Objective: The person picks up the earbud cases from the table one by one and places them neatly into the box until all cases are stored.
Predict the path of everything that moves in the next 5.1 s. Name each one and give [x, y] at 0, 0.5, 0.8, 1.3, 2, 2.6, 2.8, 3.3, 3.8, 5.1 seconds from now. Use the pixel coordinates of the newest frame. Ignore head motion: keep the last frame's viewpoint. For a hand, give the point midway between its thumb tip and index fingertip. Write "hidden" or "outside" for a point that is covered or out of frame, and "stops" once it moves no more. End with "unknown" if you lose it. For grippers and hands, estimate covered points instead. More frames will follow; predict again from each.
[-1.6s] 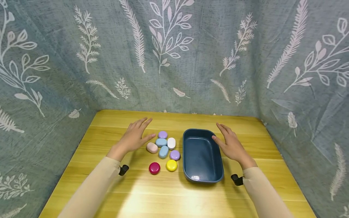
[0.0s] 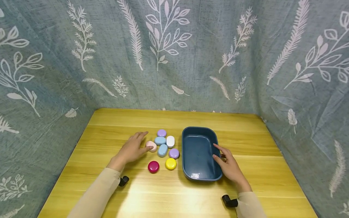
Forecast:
pink oval earbud case: [151, 146] [151, 146] [151, 146] [151, 147] [151, 148] [152, 145] [153, 145] [159, 146] [163, 146] [174, 148]
left hand: [155, 137] [157, 142] [157, 144] [156, 146] [156, 147] [157, 144] [158, 144] [163, 145] [166, 145] [177, 147]

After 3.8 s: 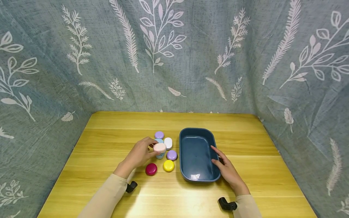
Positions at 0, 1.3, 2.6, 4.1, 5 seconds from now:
pink oval earbud case: [160, 148] [170, 149] [180, 154] [187, 158] [190, 160]
left hand: [164, 147] [174, 148] [184, 153] [190, 158] [193, 160]

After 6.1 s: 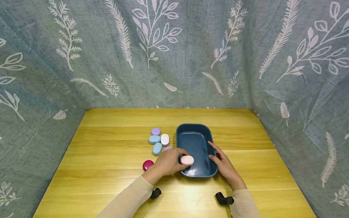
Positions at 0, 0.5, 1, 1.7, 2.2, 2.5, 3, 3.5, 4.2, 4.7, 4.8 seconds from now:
left hand: [191, 159] [191, 161] [191, 163] [191, 162] [191, 162] [192, 161] [193, 156] [192, 150] [184, 147] [176, 147] [175, 149]

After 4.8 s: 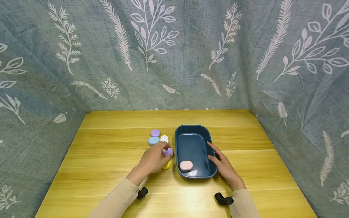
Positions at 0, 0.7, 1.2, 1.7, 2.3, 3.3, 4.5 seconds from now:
yellow round earbud case: [166, 164] [166, 164] [166, 164] [167, 164] [167, 165] [167, 162] [170, 153]
left hand: [175, 150] [174, 158] [174, 161] [173, 162] [174, 163] [174, 160] [177, 151]

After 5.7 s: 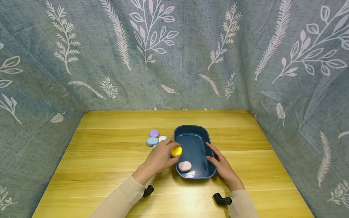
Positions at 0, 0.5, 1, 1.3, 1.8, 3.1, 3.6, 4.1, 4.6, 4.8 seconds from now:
yellow round earbud case: [176, 151] [179, 152] [183, 152] [184, 152] [185, 154] [184, 155] stops
left hand: [184, 149] [187, 150] [189, 150] [190, 151] [191, 152] [189, 154] stops

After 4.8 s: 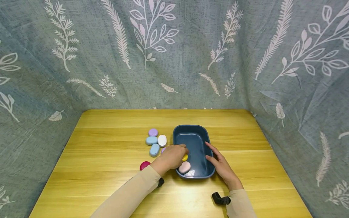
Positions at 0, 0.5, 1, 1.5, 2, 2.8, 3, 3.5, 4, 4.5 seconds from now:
left hand: [188, 155] [188, 155] [189, 154] [190, 153] [189, 150] [178, 145] [175, 145] [174, 148] stops

